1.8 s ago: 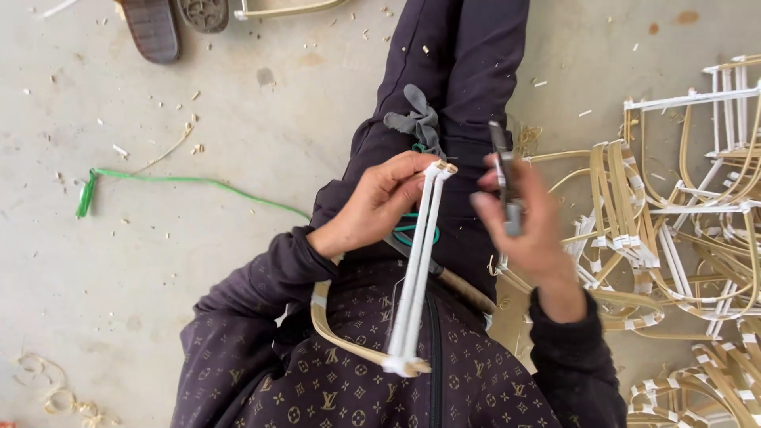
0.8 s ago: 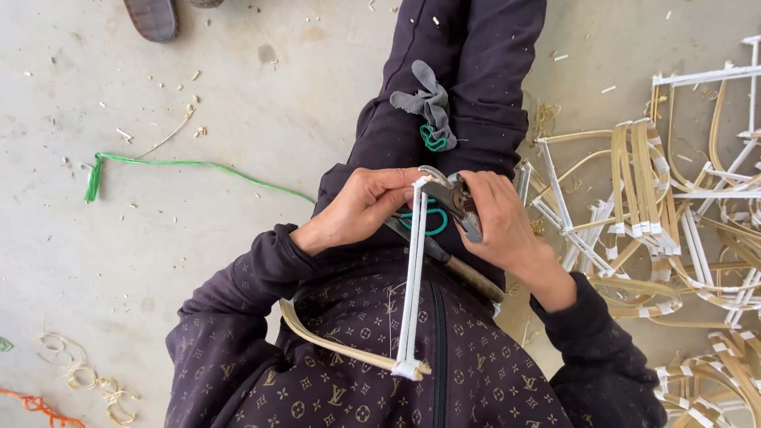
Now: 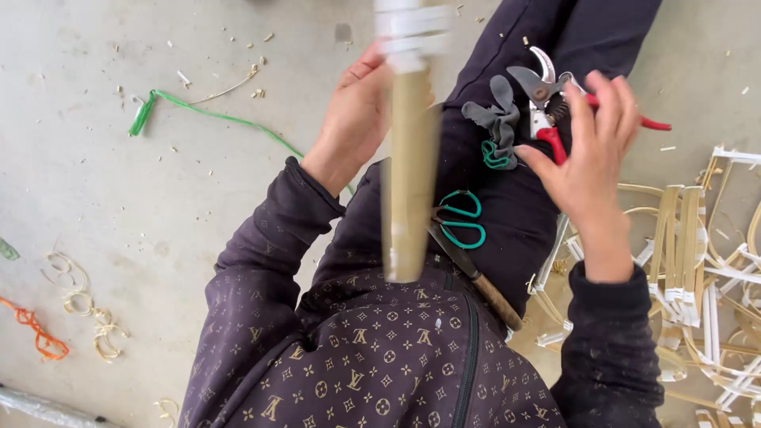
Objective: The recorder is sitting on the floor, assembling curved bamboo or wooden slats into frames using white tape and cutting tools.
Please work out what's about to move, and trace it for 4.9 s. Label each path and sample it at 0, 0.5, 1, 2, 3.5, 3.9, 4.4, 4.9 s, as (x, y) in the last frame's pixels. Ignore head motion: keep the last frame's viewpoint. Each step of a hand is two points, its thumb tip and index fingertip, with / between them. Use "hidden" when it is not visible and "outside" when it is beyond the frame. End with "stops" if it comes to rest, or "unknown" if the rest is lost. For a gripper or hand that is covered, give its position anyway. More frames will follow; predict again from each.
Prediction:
curved bamboo frame with white taped crossbar: (409, 143) (497, 142) (460, 212) (433, 134) (580, 274) (557, 297) (595, 290) (594, 277)
red-handled pruning shears: (556, 105) (561, 71) stops
knife with wooden handle: (476, 278) (476, 278) (476, 278) (476, 266) (452, 236) (444, 246) (450, 238) (448, 233)
left hand: (397, 64)/(411, 41) (440, 152)/(472, 76) (411, 56)/(458, 59) (391, 155)/(408, 141) (452, 183)/(469, 190) (441, 197)/(458, 205) (458, 186)/(476, 200) (446, 191)/(460, 198)
right hand: (513, 154)/(580, 84) (523, 163)/(529, 131) (525, 181)/(512, 156) (467, 279)/(466, 267) (460, 242)/(463, 194) (447, 252)/(443, 225) (456, 245)/(463, 201) (457, 239)/(462, 197)

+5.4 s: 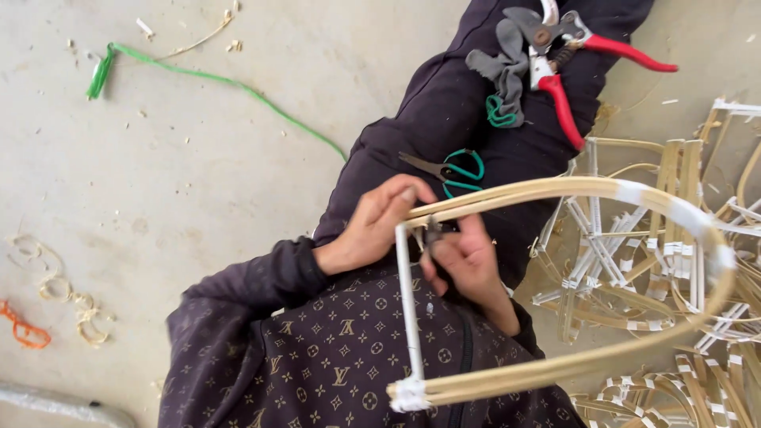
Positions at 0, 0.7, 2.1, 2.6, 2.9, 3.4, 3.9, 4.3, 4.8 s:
curved bamboo frame with white taped crossbar: (553, 289) (531, 310) (438, 314) (484, 309) (444, 314) (420, 304) (383, 299) (381, 299) (372, 261)
knife with wooden handle: (433, 235) (427, 244) (462, 243) (428, 239) (447, 242) (431, 238) (417, 238) (432, 240) (470, 275)
left hand: (411, 191)/(430, 199) (403, 209)/(419, 224) (365, 229)/(373, 246) (404, 227)/(414, 236) (369, 234)/(376, 248) (419, 224)/(427, 236) (397, 234)/(406, 246) (388, 235)/(401, 246) (409, 204)/(424, 192)
right hand: (438, 244)/(445, 197) (432, 248)/(423, 215) (466, 238)/(465, 215) (433, 239)/(424, 221) (452, 232)/(447, 225) (436, 235)/(428, 214) (425, 238)/(416, 221) (439, 233)/(430, 221) (450, 226)/(442, 187)

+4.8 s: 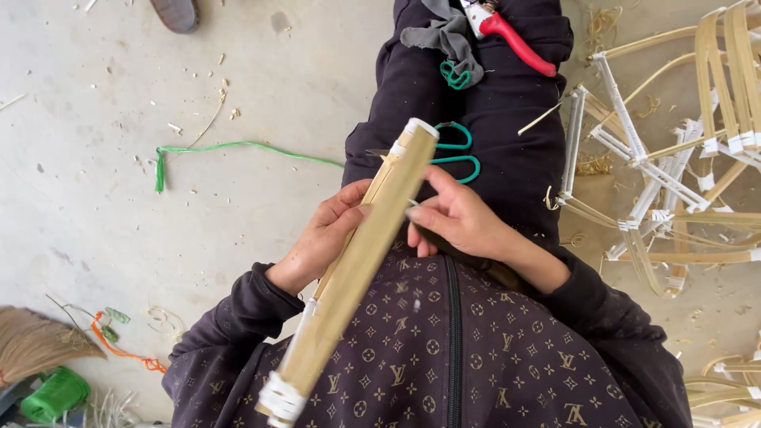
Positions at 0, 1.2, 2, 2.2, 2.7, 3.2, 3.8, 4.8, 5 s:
curved bamboo frame with white taped crossbar: (354, 267) (370, 286) (365, 301) (363, 300) (370, 301) (382, 289) (397, 283) (342, 150) (344, 125)
knife with wooden handle: (458, 250) (398, 217) hidden hidden hidden hidden (427, 200) (457, 133) (453, 132)
left hand: (368, 204)/(385, 186) (373, 226)/(393, 206) (365, 239)/(384, 217) (362, 241)/(383, 221) (369, 239)/(390, 222) (380, 229)/(403, 209) (389, 226)/(410, 199) (393, 180)/(424, 152) (405, 158)/(436, 127)
right hand: (414, 210)/(401, 174) (395, 224)/(388, 214) (395, 224)/(398, 234) (400, 225)/(405, 239) (405, 223)/(411, 234) (417, 221)/(412, 203) (419, 214)/(424, 192) (446, 160)/(427, 128) (459, 113)/(452, 80)

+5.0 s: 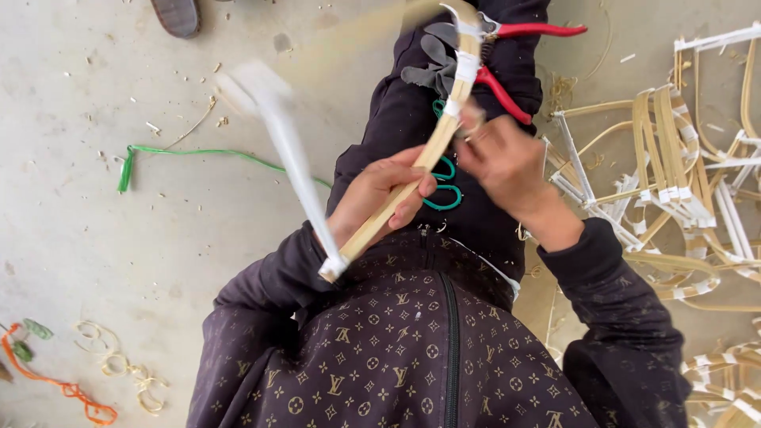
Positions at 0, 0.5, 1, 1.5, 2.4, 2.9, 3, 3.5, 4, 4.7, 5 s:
curved bamboo frame with white taped crossbar: (363, 137) (429, 180) (397, 158) (456, 74) hidden hidden hidden hidden hidden hidden hidden
curved bamboo frame with white taped crossbar: hidden hidden hidden hidden (698, 157) outside (691, 101) (360, 94) (369, 114) (339, 189) (355, 244)
red-handled pruning shears: (487, 50) (487, 50) (487, 50) (487, 50) (487, 50) (487, 50) (487, 50) (487, 50) (487, 50) (487, 50) (521, 69)
knife with wooden handle: (451, 157) (441, 152) (526, 183) (507, 181) (449, 243) stops
left hand: (417, 171)/(443, 149) (403, 168)/(417, 134) (405, 184)/(424, 174) (375, 158)/(430, 191) outside (441, 97)/(469, 44) (526, 164)/(592, 143) (335, 17)/outside (358, 59)/(363, 34) (376, 92)/(393, 58) (389, 149)/(408, 126)
right hand: (461, 140)/(461, 110) (448, 183)/(473, 93) (490, 126)/(542, 41) (490, 108)/(465, 117) (637, 144)/(694, 117) outside (748, 233)/outside (526, 127)/(509, 91) (431, 220)/(414, 167) (455, 111)/(470, 48) (494, 108)/(531, 45)

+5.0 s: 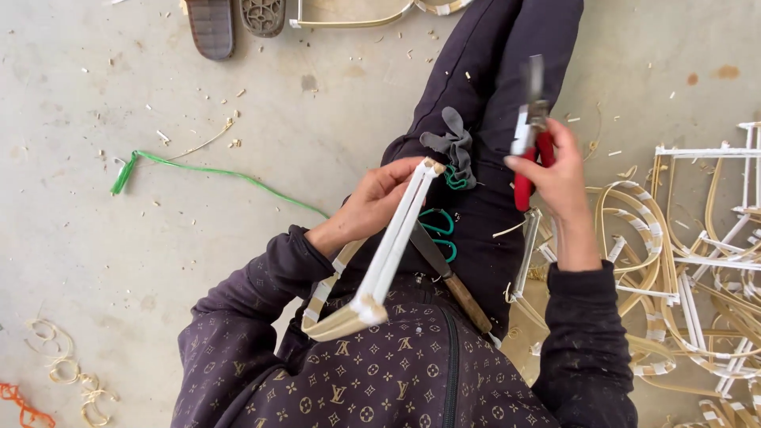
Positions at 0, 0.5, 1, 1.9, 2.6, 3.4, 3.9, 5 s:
curved bamboo frame with white taped crossbar: (369, 262) (389, 312) (391, 304) (385, 299) (413, 250) (419, 323) (409, 304) (371, 183)
red-handled pruning shears: (533, 133) (494, 209) (519, 210) (480, 203) (509, 187) (508, 221) (531, 213) (527, 132)
left hand: (417, 179)/(436, 162) (441, 210)/(462, 200) (435, 205)/(452, 191) (442, 205)/(465, 196) (447, 219)/(477, 182) (457, 213)/(478, 200) (447, 206)/(468, 190) (396, 137)/(418, 126)
right hand: (505, 161)/(544, 115) (532, 209)/(550, 198) (496, 224)/(520, 181) (470, 212)/(485, 205) (463, 203)/(474, 179) (540, 215)/(543, 188) (509, 229)/(527, 184) (490, 162)/(540, 108)

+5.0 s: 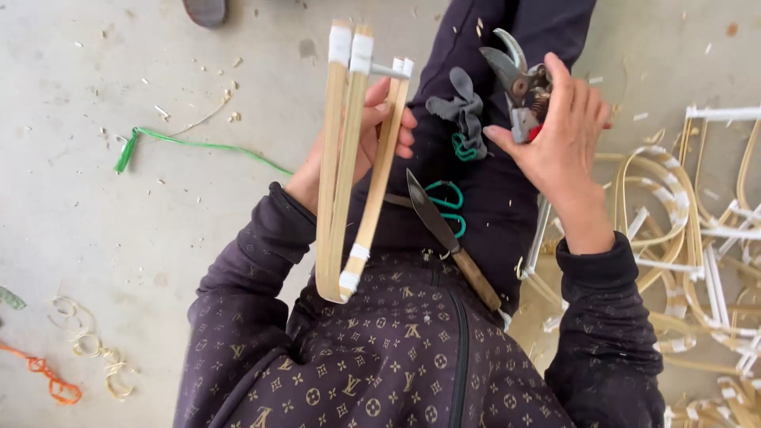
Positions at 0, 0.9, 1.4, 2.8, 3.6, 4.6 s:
curved bamboo frame with white taped crossbar: (359, 160) (486, 131) (507, 150) (465, 172) (445, 145) (444, 259)
red-handled pruning shears: (529, 93) (493, 57) stops
knife with wooden handle: (453, 244) (453, 244) (453, 244) (453, 244) (449, 237) (483, 199)
left hand: (383, 108)/(406, 93) (386, 209)/(395, 186) (364, 176)/(401, 153) (398, 175)/(414, 168) (377, 151)/(401, 148) (358, 198)/(377, 208)
right hand: (489, 129)/(544, 64) (545, 120)/(543, 85) (624, 102)/(637, 71) (444, 141)/(456, 130) (435, 215)/(425, 214) (458, 215)/(458, 195)

